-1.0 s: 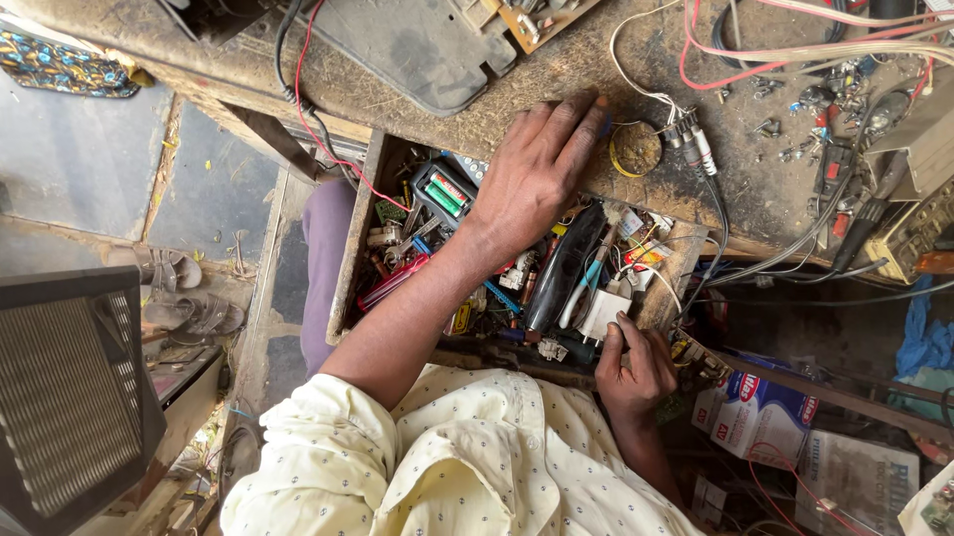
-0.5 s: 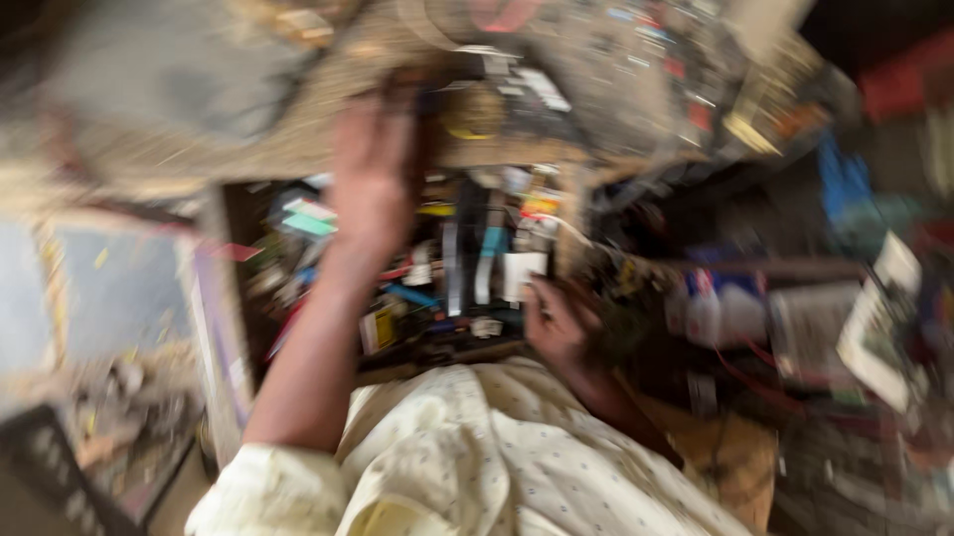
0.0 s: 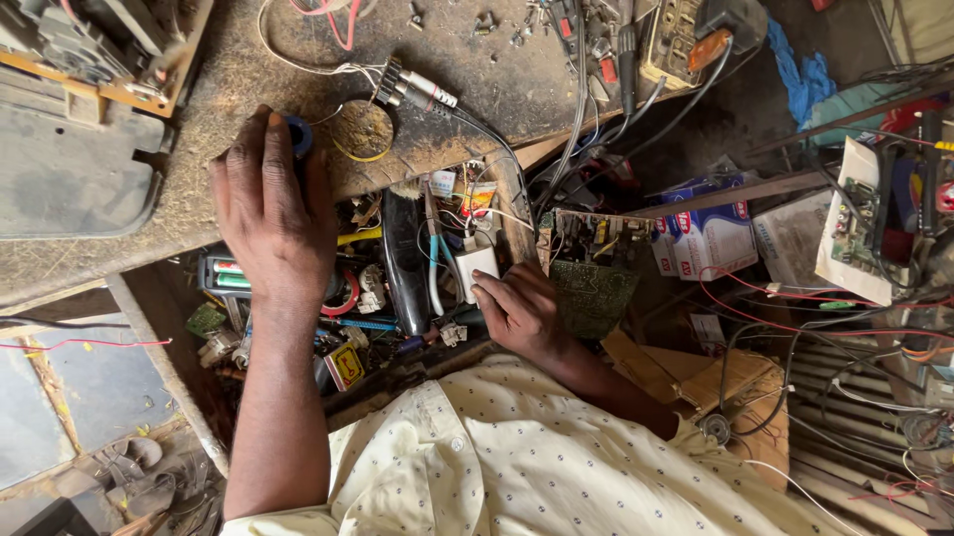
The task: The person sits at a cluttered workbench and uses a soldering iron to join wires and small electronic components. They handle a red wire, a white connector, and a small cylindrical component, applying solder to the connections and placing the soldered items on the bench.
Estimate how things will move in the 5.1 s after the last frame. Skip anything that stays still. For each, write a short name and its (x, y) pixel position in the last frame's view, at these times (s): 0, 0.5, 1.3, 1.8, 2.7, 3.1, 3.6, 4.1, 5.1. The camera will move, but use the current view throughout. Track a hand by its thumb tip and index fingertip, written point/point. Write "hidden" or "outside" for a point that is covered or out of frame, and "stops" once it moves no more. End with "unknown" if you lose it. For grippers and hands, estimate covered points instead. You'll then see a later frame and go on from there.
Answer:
blue solder wire spool: (295, 137) (295, 135) (300, 131) (301, 128) (281, 136) (270, 140) (267, 150) stops
thin red wire: (60, 345) (60, 345) (60, 345) (60, 345) (60, 345) (60, 345) outside outside outside
left hand: (310, 149)/(280, 124) (311, 147)/(278, 114) (315, 149)/(275, 112) (320, 147)/(274, 108) (324, 151)/(277, 87) (336, 202)/(252, 166) (136, 331)/(65, 307) (50, 305)/outside (68, 214)/outside
right hand: (478, 286)/(479, 274) (478, 285)/(478, 271) (480, 277)/(480, 265) (484, 275)/(485, 262) (487, 261)/(487, 246) (490, 262)/(490, 248) (490, 258)/(492, 244) (489, 258)/(489, 243) (483, 265)/(482, 254)

